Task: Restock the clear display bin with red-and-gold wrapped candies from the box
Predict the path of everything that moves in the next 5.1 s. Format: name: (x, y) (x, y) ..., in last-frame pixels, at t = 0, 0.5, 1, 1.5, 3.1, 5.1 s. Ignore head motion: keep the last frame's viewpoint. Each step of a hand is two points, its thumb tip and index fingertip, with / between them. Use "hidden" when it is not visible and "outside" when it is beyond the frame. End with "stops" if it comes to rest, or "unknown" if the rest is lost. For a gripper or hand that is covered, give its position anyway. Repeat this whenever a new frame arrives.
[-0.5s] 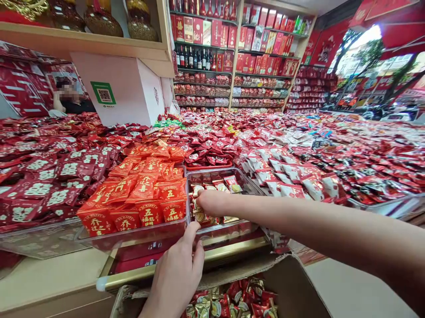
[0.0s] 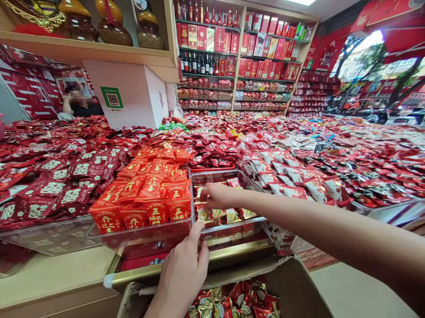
red-and-gold wrapped candy: (199, 195) (203, 194) hidden hidden hidden (207, 203)
red-and-gold wrapped candy: hidden hidden hidden hidden outside (217, 200)
left hand: (203, 243)/(205, 228) (205, 241)/(207, 226) (218, 255)/(212, 228) outside/(228, 303) (242, 310)/(230, 283) unknown
right hand: (208, 211)/(202, 205) (208, 197)/(202, 196) outside outside outside (215, 205)/(221, 205)

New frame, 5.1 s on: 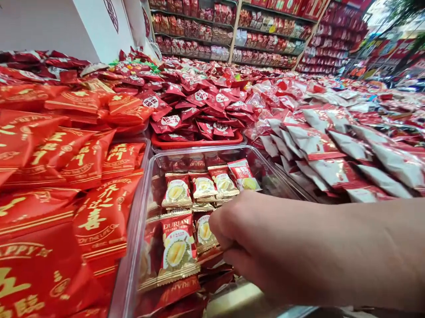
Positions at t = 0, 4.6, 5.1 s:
red-and-gold wrapped candy: (205, 230) hidden (194, 242)

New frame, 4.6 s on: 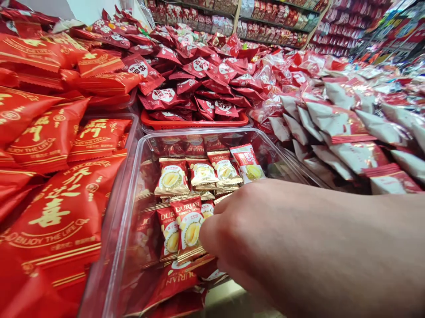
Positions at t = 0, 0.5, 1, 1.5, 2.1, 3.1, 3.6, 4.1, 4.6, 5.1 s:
red-and-gold wrapped candy: hidden (190, 235) (199, 249) hidden hidden hidden hidden hidden hidden hidden

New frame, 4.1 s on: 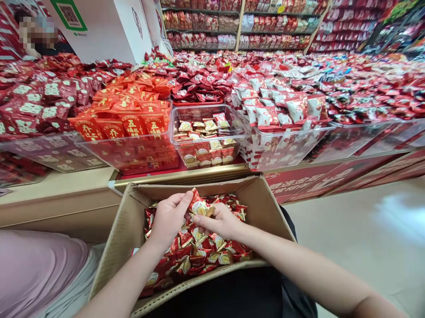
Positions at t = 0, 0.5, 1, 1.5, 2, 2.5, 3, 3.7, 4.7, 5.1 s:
open cardboard box of candies: (196, 238) (193, 242) (195, 248) (202, 244) (212, 237) stops
red-and-gold wrapped candy: hidden hidden hidden hidden (234, 209) (225, 201) (225, 196) (212, 124) hidden hidden
left hand: (194, 197)/(199, 201) (214, 241)/(216, 239) (226, 286)/(232, 286) (230, 234)/(227, 235) (236, 203)/(234, 206) (240, 215)/(231, 200) (225, 204)/(221, 190) (198, 186)/(196, 179) (197, 190)/(196, 183) (197, 189)/(198, 183)
right hand: (195, 222)/(201, 233) (252, 233)/(250, 226) (292, 223)/(307, 236) unknown

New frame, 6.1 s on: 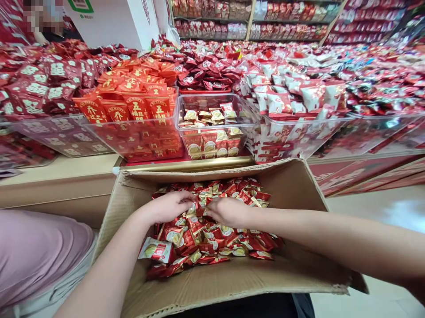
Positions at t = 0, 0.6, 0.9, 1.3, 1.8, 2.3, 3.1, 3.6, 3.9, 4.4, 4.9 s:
red-and-gold wrapped candy: hidden (213, 178) (209, 183) (210, 176) (230, 83) (221, 119) hidden hidden hidden hidden hidden
left hand: (197, 204)/(201, 201) (205, 178)/(214, 182) (206, 178)/(203, 164) (212, 184)/(195, 155) (201, 180)/(193, 158) (198, 180)/(197, 165) (197, 180)/(198, 168) (202, 192)/(206, 187) (202, 194)/(208, 190) (186, 211)/(188, 203) (200, 203)/(195, 202)
right hand: (209, 215)/(213, 216) (218, 172)/(216, 178) (218, 207)/(208, 178) (212, 183)/(214, 176) (236, 85)/(232, 84) (221, 138)/(222, 133) (224, 138)/(222, 133) (220, 136)/(217, 132) (218, 136)/(215, 130) (214, 103)/(210, 105) (220, 204)/(221, 207)

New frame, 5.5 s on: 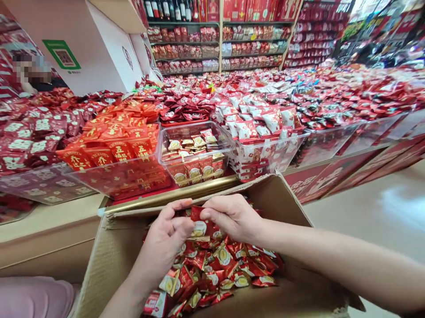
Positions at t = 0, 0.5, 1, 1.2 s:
red-and-gold wrapped candy: (198, 223) (197, 212) (195, 174) (211, 142)
left hand: (192, 219)/(195, 208) (192, 216)/(177, 200) (181, 211)/(178, 201) (181, 211)/(179, 203)
right hand: (203, 217)/(201, 224) (206, 193)/(205, 199) (206, 166)/(202, 168) (211, 138)/(207, 140)

